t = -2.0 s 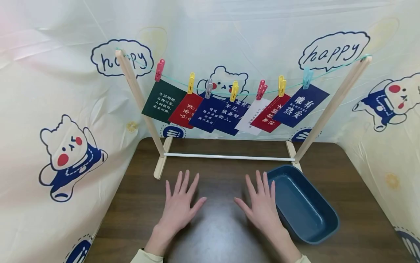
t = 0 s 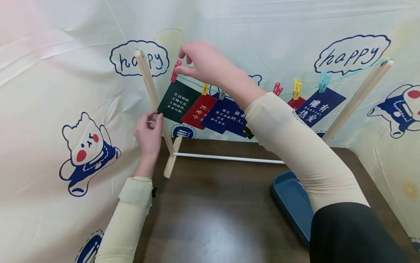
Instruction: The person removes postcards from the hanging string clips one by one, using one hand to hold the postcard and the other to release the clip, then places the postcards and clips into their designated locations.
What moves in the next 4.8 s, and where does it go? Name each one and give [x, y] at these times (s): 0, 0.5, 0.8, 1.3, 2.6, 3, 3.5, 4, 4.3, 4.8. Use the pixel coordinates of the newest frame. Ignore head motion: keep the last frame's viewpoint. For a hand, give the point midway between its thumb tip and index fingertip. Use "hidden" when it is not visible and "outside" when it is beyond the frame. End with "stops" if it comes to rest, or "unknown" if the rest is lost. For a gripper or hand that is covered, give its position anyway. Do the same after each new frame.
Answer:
dark green postcard: [178, 102] [178, 101] [178, 103] [179, 103] [164, 95] [158, 96] [164, 105] [174, 121] [184, 127] [191, 139]
red clothespin: [176, 71] [176, 72] [175, 73] [175, 74] [175, 64] [181, 62] [199, 69] [218, 95] [228, 107] [241, 119]
left hand: [152, 112] [153, 100] [155, 98] [157, 102] [142, 99] [135, 99] [140, 110] [153, 128] [163, 134] [170, 145]
right hand: [171, 65] [168, 65] [169, 66] [170, 65] [172, 53] [178, 50] [197, 61] [215, 89] [225, 101] [239, 113]

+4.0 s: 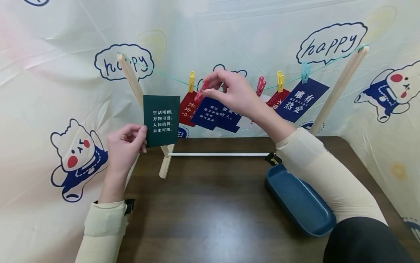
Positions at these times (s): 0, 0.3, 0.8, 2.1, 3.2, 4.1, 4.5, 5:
dark green postcard: [161, 121] [172, 126] [180, 138] [207, 168] [217, 202] [217, 211] stops
red clothespin: [201, 93] [213, 104] [227, 115] [252, 152] [281, 168] [298, 201] stops
left hand: [140, 129] [151, 134] [159, 145] [189, 173] [199, 202] [199, 214] [200, 216] [200, 217]
right hand: [198, 87] [209, 97] [223, 109] [249, 149] [276, 166] [285, 198] stops

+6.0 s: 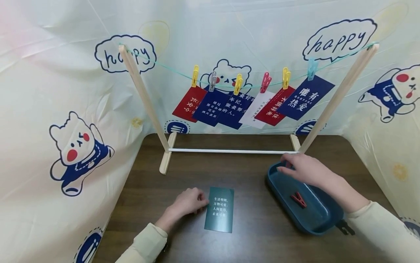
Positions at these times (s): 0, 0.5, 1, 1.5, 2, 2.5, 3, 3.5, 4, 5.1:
red postcard: [190, 104] [190, 104] [190, 104] [190, 104] [190, 104] [191, 104] [191, 105] [190, 103] [187, 103] [179, 102]
left hand: [199, 205] [197, 167] [178, 134] [166, 108] [172, 102] [175, 103] [174, 103] [172, 103] [168, 103] [155, 104]
right hand: [273, 169] [260, 146] [232, 124] [215, 85] [194, 68] [186, 69] [189, 72] [191, 68] [191, 64] [191, 63]

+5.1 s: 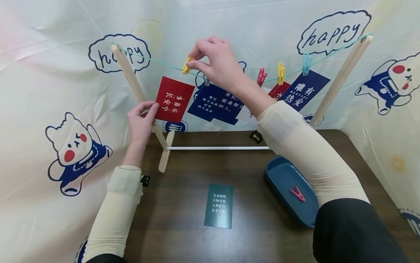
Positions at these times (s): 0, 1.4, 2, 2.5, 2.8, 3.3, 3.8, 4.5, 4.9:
red postcard: [174, 100] [196, 132] [206, 153] [208, 163] [211, 173] [211, 181] [211, 190] [212, 198] [214, 200]
yellow clothespin: [188, 66] [233, 116] [242, 130] [248, 143] [254, 151] [264, 158] [273, 162] [278, 169] [282, 187]
left hand: [151, 102] [173, 135] [186, 153] [189, 164] [193, 175] [194, 182] [193, 192] [194, 203] [196, 205]
right hand: [183, 61] [226, 116] [236, 130] [242, 143] [248, 150] [259, 157] [267, 160] [272, 169] [274, 183]

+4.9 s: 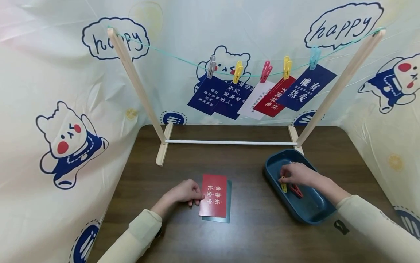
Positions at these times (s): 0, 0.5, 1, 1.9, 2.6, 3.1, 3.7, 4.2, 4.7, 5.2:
red postcard: [214, 196] [217, 196] [218, 197] [220, 202] stops
left hand: [195, 200] [198, 201] [199, 201] [198, 190] [189, 125] [182, 103] [189, 97] [190, 97] [189, 97] [186, 97]
right hand: [273, 180] [277, 184] [275, 180] [270, 168] [244, 119] [223, 75] [206, 61] [204, 62] stops

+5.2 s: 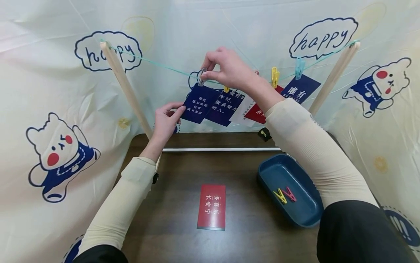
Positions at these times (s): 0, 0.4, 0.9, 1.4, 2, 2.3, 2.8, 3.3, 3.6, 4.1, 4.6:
navy postcard with small text: [199, 104] [196, 103] [189, 106] [188, 114] [199, 133] [202, 142] [207, 162] [211, 182] [213, 190] [214, 201] [214, 206]
gray clothespin: [201, 77] [201, 75] [201, 74] [207, 76] [224, 95] [234, 105] [242, 121] [248, 141] [254, 151] [266, 160] [281, 184]
left hand: [179, 105] [175, 107] [167, 109] [166, 119] [177, 137] [182, 147] [189, 166] [195, 182] [196, 190] [196, 200] [197, 209]
right hand: [197, 74] [195, 72] [195, 73] [203, 74] [221, 95] [228, 107] [234, 126] [242, 144] [248, 154] [261, 161] [273, 183]

